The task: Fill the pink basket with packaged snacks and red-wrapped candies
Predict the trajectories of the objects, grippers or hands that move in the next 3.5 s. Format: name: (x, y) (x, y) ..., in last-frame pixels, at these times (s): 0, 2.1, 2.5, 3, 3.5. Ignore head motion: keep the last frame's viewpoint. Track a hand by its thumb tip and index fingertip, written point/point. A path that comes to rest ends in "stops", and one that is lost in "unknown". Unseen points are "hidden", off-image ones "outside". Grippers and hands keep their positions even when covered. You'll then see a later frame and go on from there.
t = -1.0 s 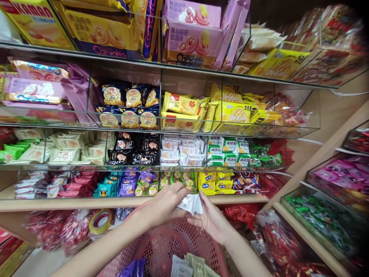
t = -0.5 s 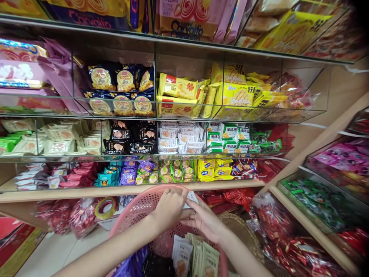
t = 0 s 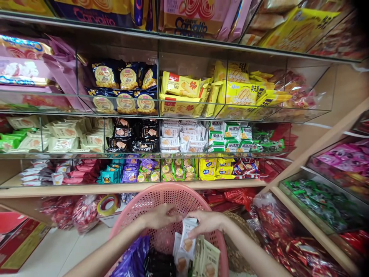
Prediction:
white snack packets: (189, 235) (177, 247) stops
left hand: (182, 217)/(181, 215) (193, 215)/(193, 201) (192, 144)/(192, 132) (182, 156)/(184, 145) (161, 176)/(165, 169)
right hand: (191, 242)/(186, 228) (192, 243)/(186, 216) (195, 222)/(190, 206) (200, 148)/(197, 137) (196, 147)/(195, 145)

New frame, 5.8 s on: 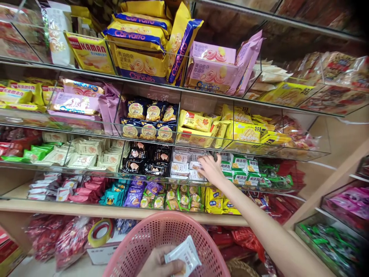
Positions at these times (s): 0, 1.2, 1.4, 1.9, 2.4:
white snack packet: (197, 165) outside outside outside outside
right hand: (200, 166)/(199, 162) outside outside outside outside

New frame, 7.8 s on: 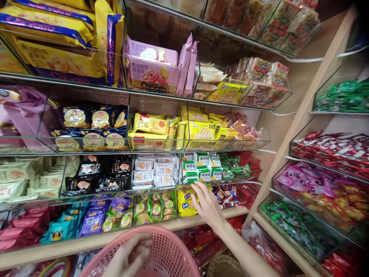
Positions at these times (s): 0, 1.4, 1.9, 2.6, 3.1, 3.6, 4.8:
green and white cracker packet: hidden hidden hidden (196, 162) (181, 226) (186, 242) outside
left hand: (149, 250)/(151, 237) (193, 176)/(191, 162) (191, 176)/(193, 165) (196, 173)/(198, 157) (180, 217)/(176, 215) (187, 234)/(183, 229) outside
right hand: (194, 196)/(191, 185) (207, 173)/(207, 157) (206, 173)/(207, 156) (209, 174)/(209, 159) (191, 250)/(209, 218) (184, 259)/(202, 227) outside/(225, 262)

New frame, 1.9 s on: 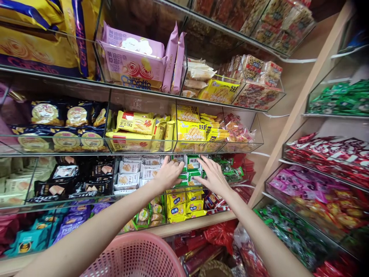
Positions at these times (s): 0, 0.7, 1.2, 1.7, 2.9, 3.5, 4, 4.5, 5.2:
green and white cracker packet: hidden (180, 167) (161, 240) (166, 258) outside outside hidden hidden outside
left hand: (180, 180)/(182, 168) (182, 178)/(185, 161) (162, 228)/(159, 225) (168, 249)/(166, 241) outside outside unknown
right hand: (196, 177)/(197, 159) (198, 179)/(199, 162) (172, 267)/(194, 228) (164, 276)/(187, 238) outside/(213, 276) outside/(207, 276) unknown

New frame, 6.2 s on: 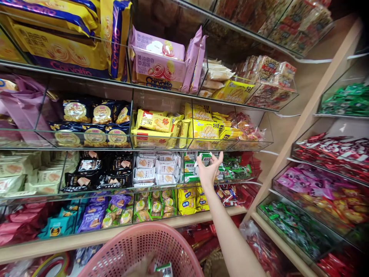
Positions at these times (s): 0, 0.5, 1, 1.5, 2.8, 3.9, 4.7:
green and white cracker packet: (206, 160) (186, 202) (169, 239) (170, 243) (169, 246) (168, 247) (165, 250)
left hand: (159, 274)/(160, 256) (166, 219)/(167, 205) (168, 230)/(176, 229) (168, 232)/(176, 236) (168, 234)/(175, 236) (169, 239)/(175, 239) (166, 243)/(171, 245)
right hand: (200, 157)/(222, 152) (182, 211)/(205, 188) (170, 247)/(174, 207) (195, 184)/(194, 177) (212, 159)/(227, 153) stops

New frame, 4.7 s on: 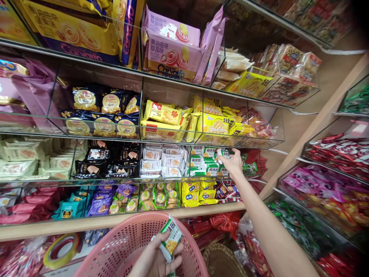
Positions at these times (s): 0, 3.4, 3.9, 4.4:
green and white cracker packet: (170, 238) (172, 264) (173, 260) (175, 255)
left hand: (171, 231)/(175, 233) (172, 261)/(175, 251) unknown

